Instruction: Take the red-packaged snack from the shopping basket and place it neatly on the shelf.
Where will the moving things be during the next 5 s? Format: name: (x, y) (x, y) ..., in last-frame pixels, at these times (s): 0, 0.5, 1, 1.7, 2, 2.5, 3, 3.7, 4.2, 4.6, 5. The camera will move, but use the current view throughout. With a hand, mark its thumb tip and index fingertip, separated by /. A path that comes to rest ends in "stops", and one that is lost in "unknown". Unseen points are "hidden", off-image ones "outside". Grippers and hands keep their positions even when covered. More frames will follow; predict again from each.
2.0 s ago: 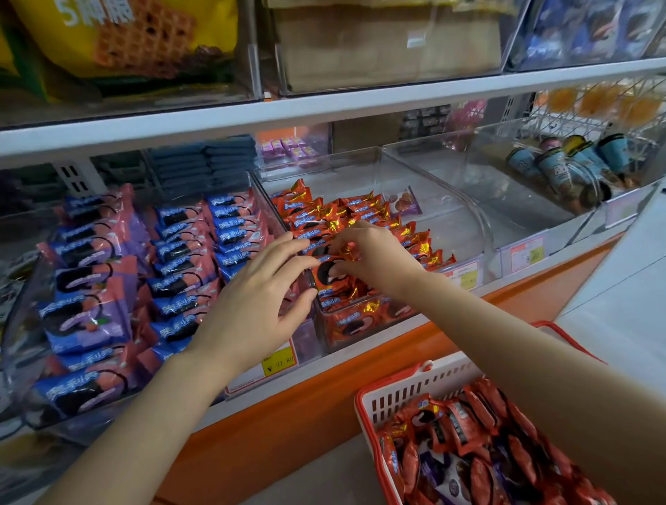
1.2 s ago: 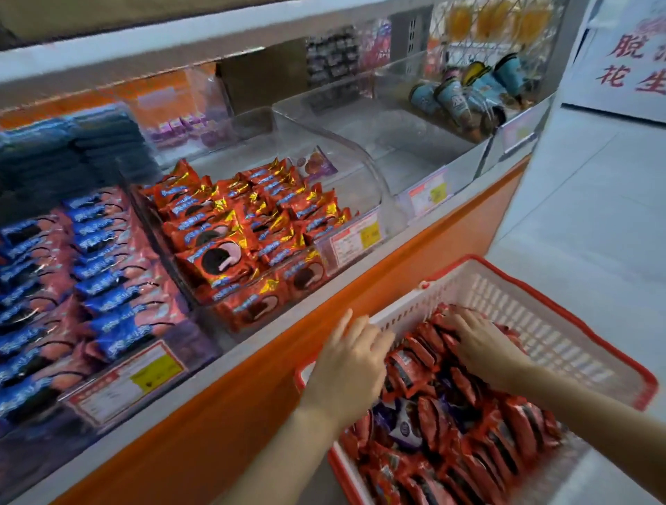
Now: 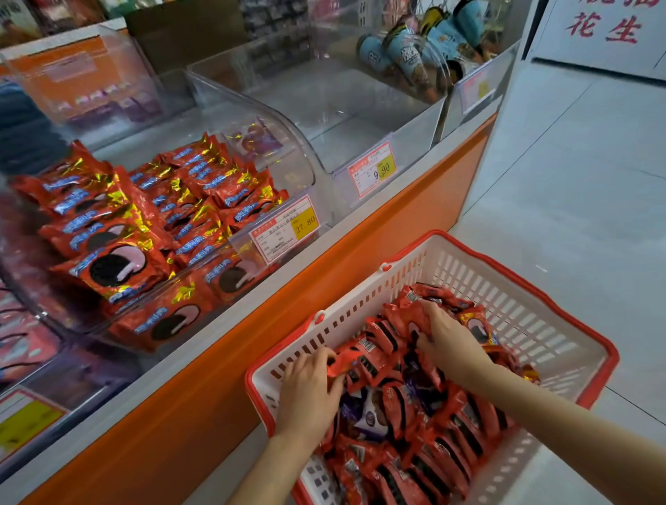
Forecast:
red Oreo snack packet: (341, 362) (301, 332) (204, 345) outside outside outside outside (2, 253) (116, 292) stops
red Oreo snack packet: (414, 315) (344, 312) (259, 320) (213, 270) (195, 255) (131, 264) (128, 280) (103, 271) stops
left hand: (346, 364)/(341, 348) (324, 337)/(308, 315) (243, 349)/(227, 319) (24, 410)/(14, 352) outside outside outside outside (21, 326)/(34, 268) (23, 331)/(29, 275) (262, 342)/(276, 311)
right hand: (420, 331)/(418, 296) (339, 338)/(334, 312) (263, 344)/(236, 291) (207, 300)/(215, 272) (184, 248)/(195, 238) (139, 256)/(98, 230) (118, 267)/(95, 259) (26, 268)/outside (110, 290)/(84, 258) (107, 282)/(85, 245) (327, 280)/(319, 270)

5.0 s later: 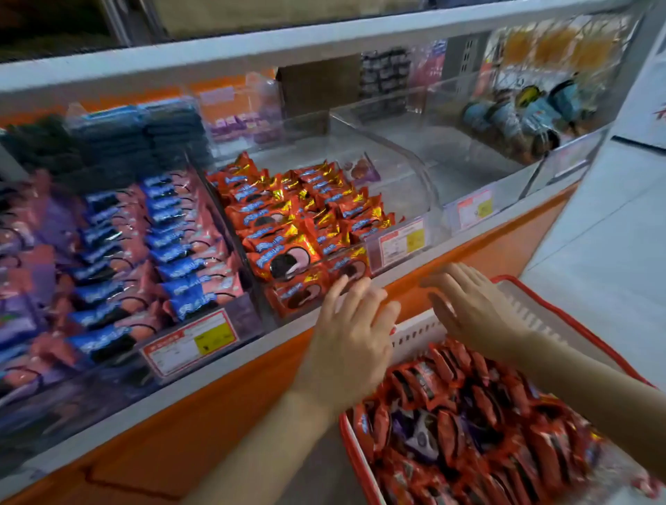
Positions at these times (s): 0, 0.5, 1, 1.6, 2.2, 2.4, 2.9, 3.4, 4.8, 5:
red Oreo snack packet: hidden hidden (381, 384) (411, 354) (390, 325) (380, 326) (326, 268) (215, 167) (207, 164) (218, 149)
red Oreo snack packet: hidden (447, 354) (455, 358) (434, 353) (426, 321) (417, 319) (398, 275) (363, 198) (275, 162) (280, 154)
left hand: (380, 323)/(390, 303) (386, 399)/(389, 378) (379, 404)/(390, 394) (394, 335)/(405, 329) (388, 299)/(393, 275) (388, 300)/(379, 276) (335, 286)/(333, 231) (222, 182)/(197, 151) (210, 178)/(190, 145) (221, 161)/(197, 126)
right hand: (429, 289)/(422, 280) (445, 371)/(432, 342) (451, 365)/(446, 341) (437, 364)/(432, 332) (405, 324)/(408, 308) (388, 321)/(390, 308) (394, 265)/(381, 267) (359, 204)/(374, 186) (277, 159)/(287, 148) (284, 144)/(288, 140)

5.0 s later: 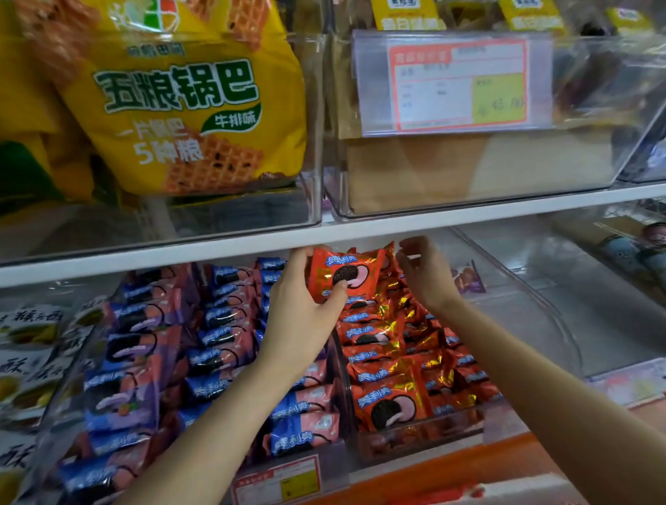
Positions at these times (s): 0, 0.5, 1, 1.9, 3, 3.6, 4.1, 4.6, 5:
red Oreo snack packet: (347, 273) (413, 255) (381, 264) stops
red Oreo snack packet: hidden hidden hidden hidden outside outside (482, 401) (339, 328) (333, 322)
red Oreo snack packet: hidden hidden hidden hidden hidden outside (585, 381) (406, 282) (392, 279)
left hand: (345, 279)/(336, 253) (365, 301)/(364, 278) (348, 309)/(340, 322) (366, 327)/(371, 296) outside outside (492, 413)/(484, 373) (351, 337)/(330, 309) (345, 335)/(317, 307)
right hand: (397, 250)/(400, 245) (407, 265)/(416, 255) (384, 268)/(397, 260) (471, 334)/(460, 311) outside outside/(605, 504) (589, 393)/(603, 371) (415, 285)/(421, 270) (398, 279)/(408, 251)

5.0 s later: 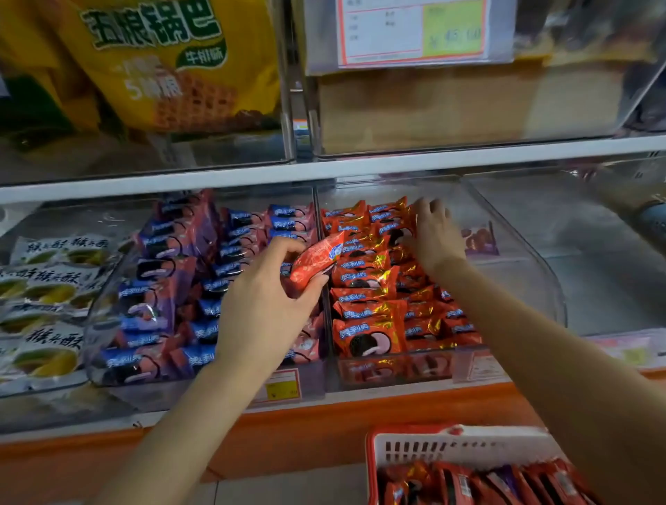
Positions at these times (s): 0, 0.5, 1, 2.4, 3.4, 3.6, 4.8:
red Oreo snack packet: (317, 260) (400, 296) (512, 399) (477, 484) (370, 306) (340, 244) (348, 239)
red Oreo snack packet: hidden hidden hidden outside (479, 294) (435, 257) (417, 240)
left hand: (328, 273)/(305, 247) (413, 314)/(388, 277) (526, 414)/(522, 374) (502, 494)/(479, 434) (395, 324)/(391, 294) (354, 252)/(342, 222) (353, 255)/(351, 225)
right hand: (404, 233)/(417, 207) (423, 243)/(410, 245) (524, 409)/(516, 384) outside (485, 304)/(499, 285) (443, 265)/(455, 259) (401, 246)/(430, 240)

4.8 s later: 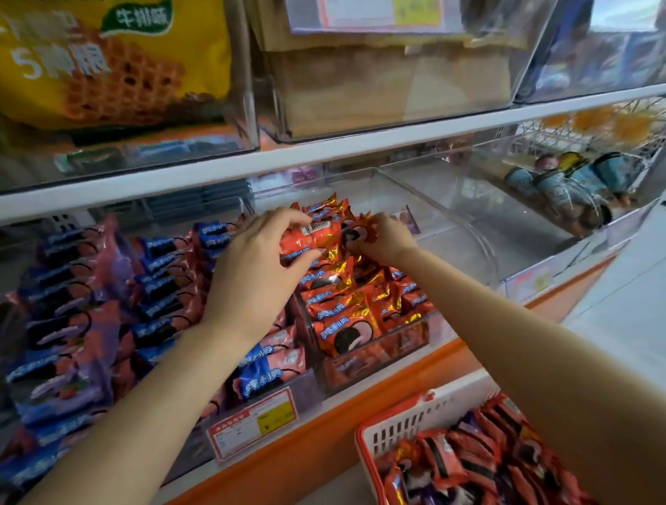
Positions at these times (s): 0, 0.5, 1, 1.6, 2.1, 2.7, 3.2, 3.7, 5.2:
red Oreo snack packet: (310, 235) (466, 272) (632, 359) hidden hidden hidden hidden hidden hidden
red Oreo snack packet: hidden hidden hidden (496, 448) (513, 432) (571, 351) (563, 260) (388, 232) (334, 251)
red Oreo snack packet: hidden hidden hidden hidden (627, 428) (606, 357) (589, 269) (498, 220) (365, 271)
left hand: (320, 250)/(311, 220) (478, 285)/(468, 258) (526, 465)/(513, 414) (467, 444)/(497, 413) (513, 439)/(511, 425) (597, 366)/(569, 337) (566, 278)/(575, 244) (388, 247)/(377, 228) (339, 258)/(319, 244)
right hand: (345, 240)/(367, 230) (472, 302)/(456, 257) (627, 360)/(621, 341) (605, 434)/(585, 404) (647, 443)/(635, 424) (626, 364)/(596, 350) (590, 274)/(579, 260) (497, 228)/(493, 210) (369, 268)/(360, 235)

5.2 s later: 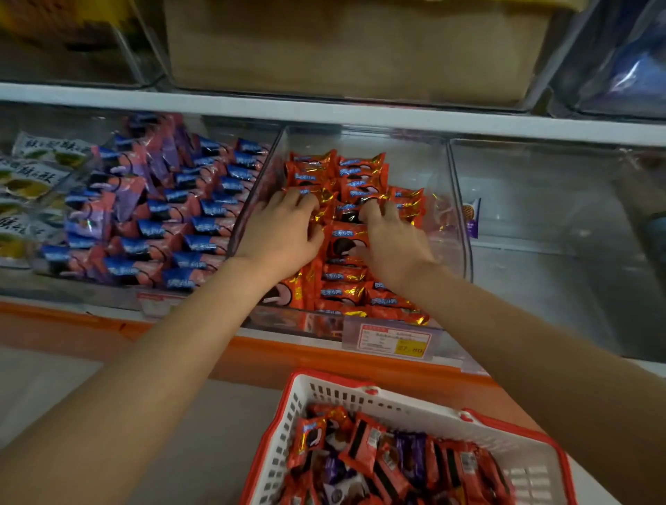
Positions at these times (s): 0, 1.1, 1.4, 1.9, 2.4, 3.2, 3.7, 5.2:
red Oreo snack packet: hidden hidden hidden hidden (383, 493) outside outside (240, 389)
red Oreo snack packet: hidden hidden hidden hidden (458, 503) outside outside (354, 264)
left hand: (319, 220)/(314, 199) (386, 295)/(389, 277) (401, 444)/(406, 432) outside/(380, 489) (383, 495)/(393, 466) outside outside (259, 394)/(247, 354)
right hand: (352, 244)/(364, 208) (413, 315)/(410, 302) (472, 442)/(464, 429) outside/(448, 484) outside/(470, 475) outside outside (361, 257)/(356, 222)

